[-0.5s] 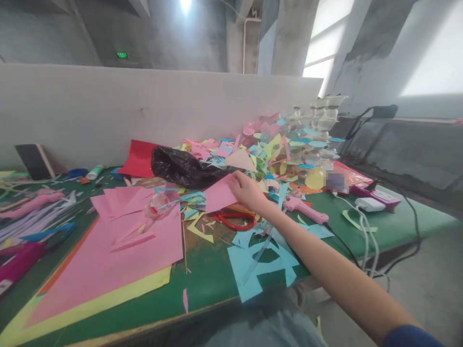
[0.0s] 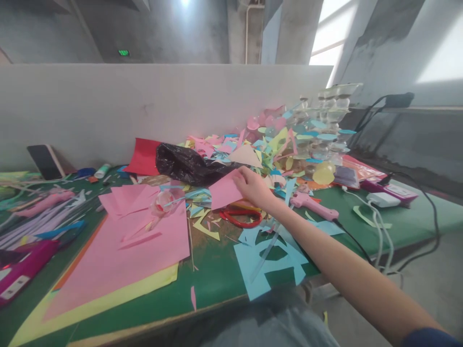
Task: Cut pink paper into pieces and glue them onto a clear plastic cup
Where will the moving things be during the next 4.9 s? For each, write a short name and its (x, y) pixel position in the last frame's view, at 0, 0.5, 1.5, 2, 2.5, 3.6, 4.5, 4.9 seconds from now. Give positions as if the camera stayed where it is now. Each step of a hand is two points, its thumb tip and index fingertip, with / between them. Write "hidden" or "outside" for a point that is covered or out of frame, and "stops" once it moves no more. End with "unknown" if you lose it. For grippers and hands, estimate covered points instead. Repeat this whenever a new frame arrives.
small pink paper piece: (225, 191) (220, 190) (204, 188) (209, 190) (216, 193) (208, 189) stops
right hand: (237, 178)/(235, 179) (232, 176)/(231, 179) (210, 209)/(205, 200) (222, 189)/(222, 198) (224, 192)/(225, 194) (218, 186)/(221, 193) (222, 183)/(227, 190) (221, 183)/(228, 191)

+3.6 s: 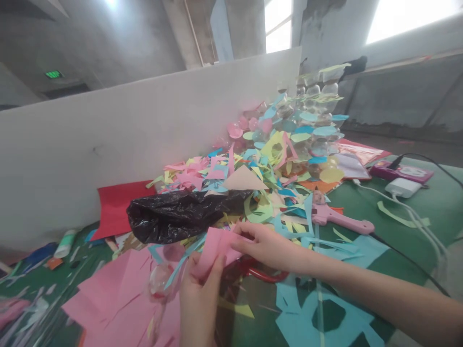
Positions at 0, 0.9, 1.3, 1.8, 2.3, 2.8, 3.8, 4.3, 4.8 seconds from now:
small pink paper piece: (219, 249) (218, 242) (218, 242) (217, 246) (219, 244) (222, 241) (220, 207) (207, 217) (199, 208)
red and yellow scissors: (259, 270) (259, 270) (259, 270) (259, 270) (259, 270) (259, 270) (259, 270) (259, 270) (251, 259)
left hand: (223, 254)/(219, 251) (225, 253)/(228, 269) (226, 254)/(231, 275) (229, 255)/(232, 278) (227, 255)/(227, 281) (234, 253)/(234, 275) (226, 224)/(221, 241) (224, 223)/(218, 222) (206, 221)/(203, 223)
right hand: (231, 243)/(238, 250) (234, 235)/(243, 241) (233, 235)/(244, 241) (234, 236)/(243, 239) (232, 235)/(240, 241) (233, 255)/(244, 273) (253, 205)/(241, 230) (237, 243)/(238, 260) (253, 266)/(253, 245)

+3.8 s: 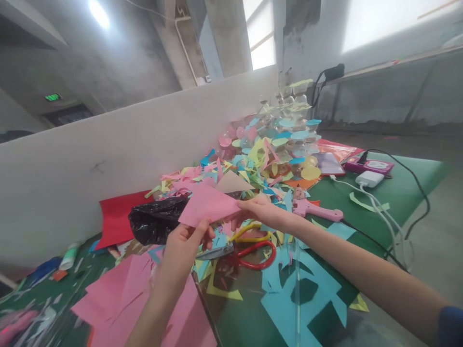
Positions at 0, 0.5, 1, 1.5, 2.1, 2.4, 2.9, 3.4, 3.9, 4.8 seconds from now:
small pink paper piece: (208, 205) (197, 215) (192, 209) (160, 202) (173, 204) (183, 205) (182, 206) (183, 207) (191, 207) (209, 219)
red and yellow scissors: (245, 250) (245, 250) (240, 252) (231, 242) (235, 234) stops
left hand: (213, 219)/(210, 234) (211, 218)/(208, 220) (198, 220)/(196, 222) (166, 213)/(163, 217) (177, 215)/(178, 223) (185, 217)/(191, 231) (188, 217)/(189, 227) (187, 217)/(187, 226) (196, 218)/(193, 228) (211, 225)/(210, 248)
right hand: (234, 201)/(227, 224) (222, 234)/(226, 251) (242, 258)/(243, 240) (231, 248)/(242, 240) (228, 250)/(236, 238) (227, 250)/(236, 238) (226, 247)/(236, 239) (223, 245)/(235, 239) (223, 247)/(235, 240) (224, 240)/(237, 244)

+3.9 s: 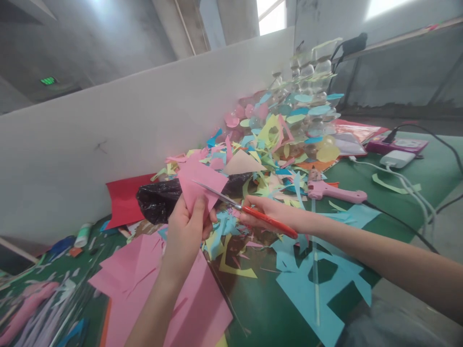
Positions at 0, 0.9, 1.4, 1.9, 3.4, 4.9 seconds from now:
small pink paper piece: (201, 183) (220, 196) (215, 207) (214, 204) (132, 253) hidden
red and yellow scissors: (251, 212) (252, 211) (252, 218) (252, 230) (245, 222) (245, 222)
left hand: (207, 195)/(204, 205) (223, 203)/(222, 226) (230, 217)/(219, 222) (226, 211)/(220, 207) (141, 252)/(109, 255) unknown
right hand: (238, 224)/(248, 219) (237, 218)/(249, 223) (238, 223)/(255, 222) (244, 219)/(247, 218) (240, 237)/(247, 246) (241, 248)/(244, 254)

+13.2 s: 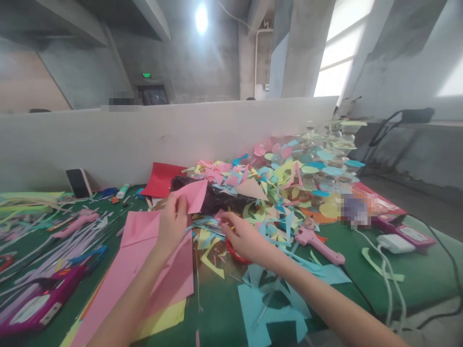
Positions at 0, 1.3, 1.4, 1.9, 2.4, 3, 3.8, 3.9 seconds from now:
small pink paper piece: (192, 197) (228, 215) (229, 215) (229, 219) (228, 228) (223, 226) (215, 215) (215, 214)
left hand: (184, 199)/(186, 202) (218, 212)/(219, 217) (219, 212)/(221, 215) (228, 218)/(228, 213) (228, 219)/(225, 225) (216, 211)/(219, 213) (214, 209)/(212, 214) (214, 209)/(211, 213)
right hand: (223, 227)/(218, 223) (232, 214)/(232, 220) (232, 215)/(232, 221) (233, 216)/(233, 224) (230, 224)/(227, 232) (228, 225)/(232, 235) (232, 219)/(230, 230) (234, 218)/(228, 220)

